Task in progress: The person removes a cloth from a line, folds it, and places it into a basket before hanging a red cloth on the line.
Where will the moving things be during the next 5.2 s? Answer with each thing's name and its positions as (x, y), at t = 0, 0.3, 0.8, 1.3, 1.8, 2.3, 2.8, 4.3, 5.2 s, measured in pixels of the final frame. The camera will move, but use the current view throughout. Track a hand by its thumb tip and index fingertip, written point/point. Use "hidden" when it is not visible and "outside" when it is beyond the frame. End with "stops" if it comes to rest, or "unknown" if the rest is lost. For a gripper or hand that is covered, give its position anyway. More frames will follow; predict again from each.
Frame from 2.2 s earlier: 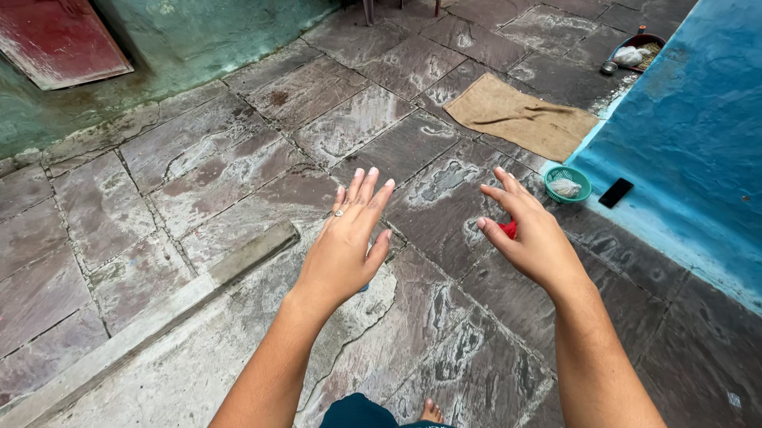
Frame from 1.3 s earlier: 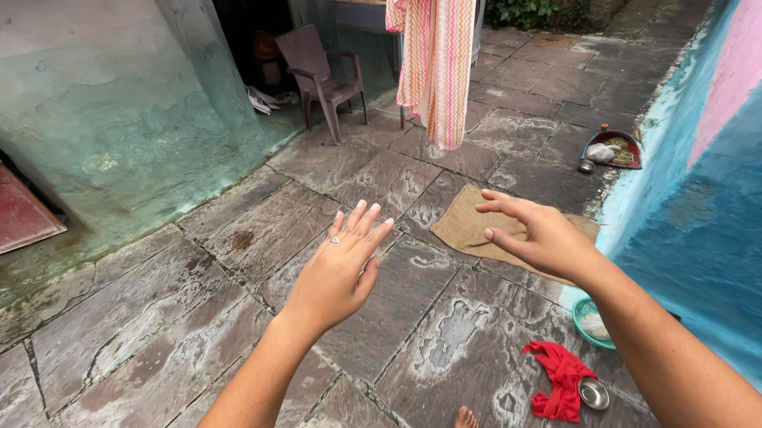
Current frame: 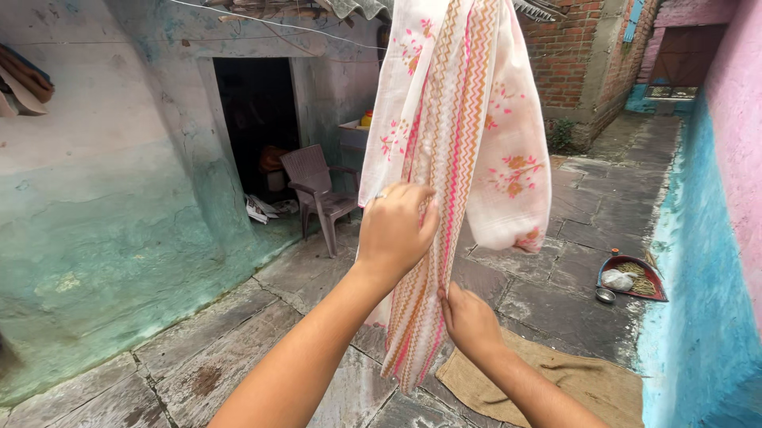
white cloth with pink and gold zigzag pattern: (450, 166) (442, 177) (432, 238) (355, 314) outside outside outside hidden hidden
left hand: (435, 203)/(431, 196) (462, 147)/(399, 101) (417, 228)/(402, 216) (348, 307)/(339, 295) (239, 406)/(239, 406) outside outside outside unknown
right hand: (441, 294)/(451, 298) (431, 332)/(437, 332) (467, 314)/(469, 298) (422, 397)/(416, 375) (378, 400)/(375, 392) outside outside unknown

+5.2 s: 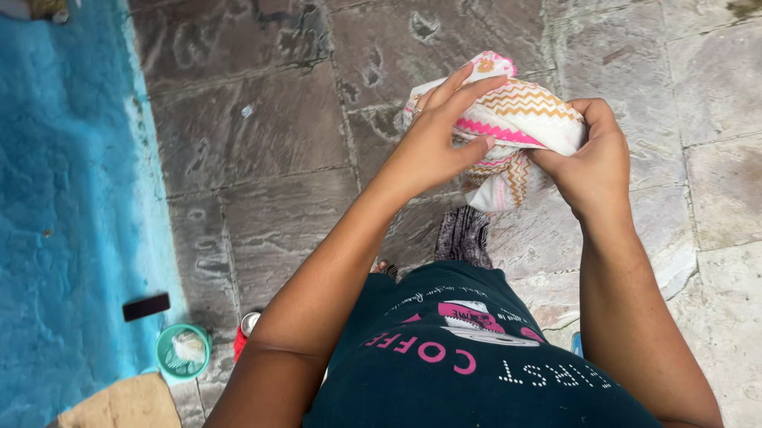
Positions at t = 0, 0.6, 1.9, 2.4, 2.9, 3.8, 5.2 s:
white cloth with pink and gold zigzag pattern: (506, 121) (662, 4) outside outside outside outside outside
left hand: (483, 151)/(496, 86) outside outside outside outside outside outside
right hand: (531, 151)/(559, 120) outside outside outside outside outside outside

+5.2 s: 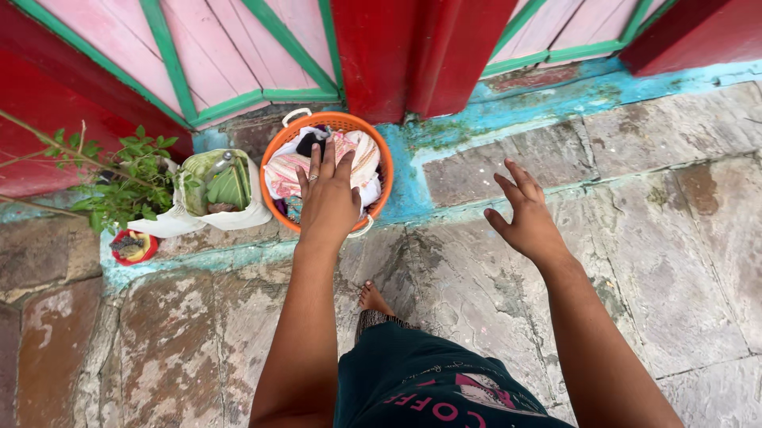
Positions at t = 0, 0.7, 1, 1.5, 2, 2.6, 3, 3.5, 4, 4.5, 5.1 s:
left hand: (351, 192)/(348, 151) (678, 264)/(724, 209) outside outside outside outside outside outside outside outside outside
right hand: (487, 213)/(495, 176) (756, 357)/outside outside outside outside outside outside outside outside outside outside

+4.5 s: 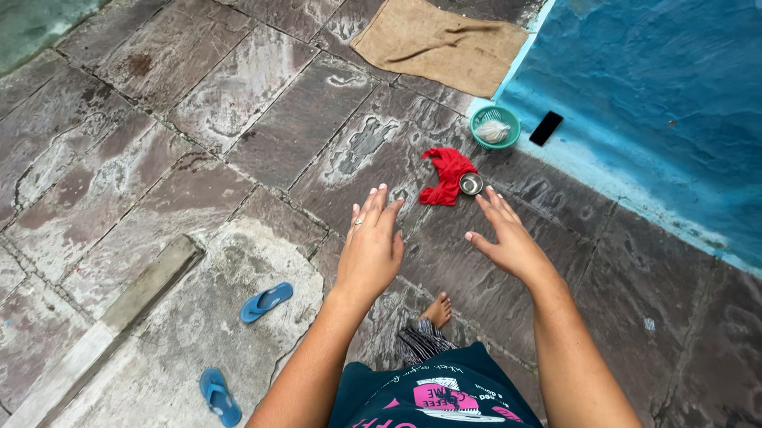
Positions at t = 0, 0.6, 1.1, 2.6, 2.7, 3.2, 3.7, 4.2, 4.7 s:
red cloth: (446, 176) (446, 176) (446, 176) (406, 132) (413, 132) (420, 110) (557, 46) outside outside
left hand: (396, 234)/(398, 197) (437, 90)/(434, 70) (446, 98)/(446, 94) (414, 98)/(414, 102) (424, 92)/(425, 95) (415, 14)/(402, 15) outside outside outside
right hand: (468, 234)/(481, 194) (521, 92)/(525, 70) (485, 122)/(484, 118) (451, 136)/(449, 134) (447, 119)/(445, 110) (479, 76)/(476, 81) outside outside outside

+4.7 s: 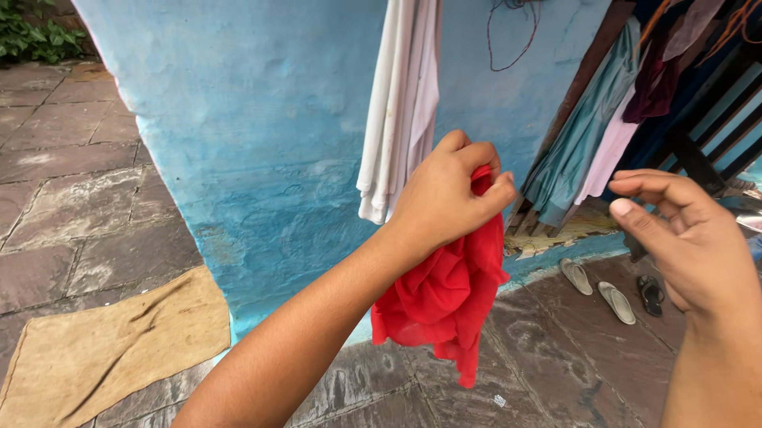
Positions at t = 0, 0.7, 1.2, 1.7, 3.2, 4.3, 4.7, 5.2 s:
red cloth: (443, 285) (520, 168) (593, 179) (644, 197) (608, 127) (618, 239) (634, 276) outside
small lilac patterned cloth: (691, 26) (691, 26) (691, 26) (691, 26) outside (678, 245) (729, 345) outside
left hand: (506, 183)/(489, 180) (590, 77)/(599, 61) (663, 75)/(689, 57) (723, 93)/(741, 76) (623, 56)/(623, 43) (592, 196)/(605, 192) (691, 256)/(691, 255) outside
right hand: (619, 213)/(622, 188) outside outside outside (676, 18)/(675, 9) (705, 245)/(704, 235) outside outside

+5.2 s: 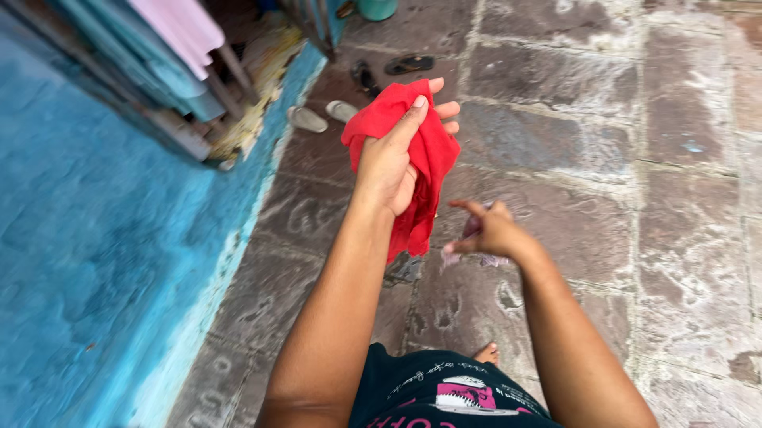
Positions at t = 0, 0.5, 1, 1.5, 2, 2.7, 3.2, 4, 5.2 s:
red cloth: (411, 160) (586, 172) (706, 179) outside outside outside outside outside hidden
small lilac patterned cloth: (479, 238) (658, 244) outside outside outside outside outside outside hidden
left hand: (419, 100)/(434, 84) (579, 71)/(550, 47) (730, 156)/(736, 118) outside outside outside outside outside unknown
right hand: (451, 255)/(454, 205) (699, 196)/(687, 185) outside outside outside outside outside outside unknown

